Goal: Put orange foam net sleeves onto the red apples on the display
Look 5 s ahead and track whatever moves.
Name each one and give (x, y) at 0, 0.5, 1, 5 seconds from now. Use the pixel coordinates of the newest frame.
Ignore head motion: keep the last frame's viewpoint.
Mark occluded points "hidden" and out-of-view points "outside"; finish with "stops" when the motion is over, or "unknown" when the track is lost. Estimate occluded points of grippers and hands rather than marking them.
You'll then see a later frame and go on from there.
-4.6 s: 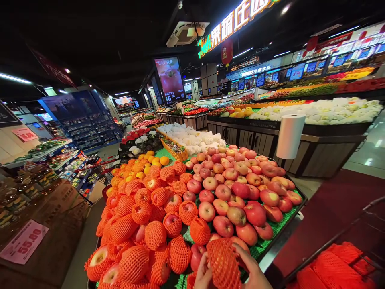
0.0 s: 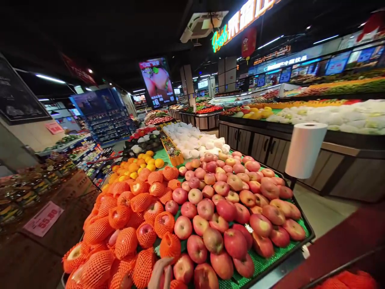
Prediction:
orange foam net sleeve: hidden (236, 285) outside hidden

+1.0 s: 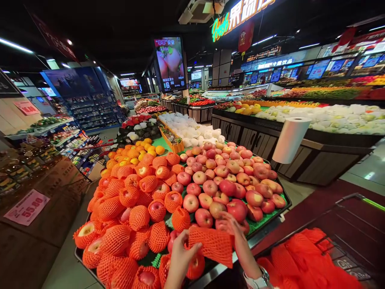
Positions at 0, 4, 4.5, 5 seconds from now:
orange foam net sleeve: (211, 244) hidden hidden (196, 252)

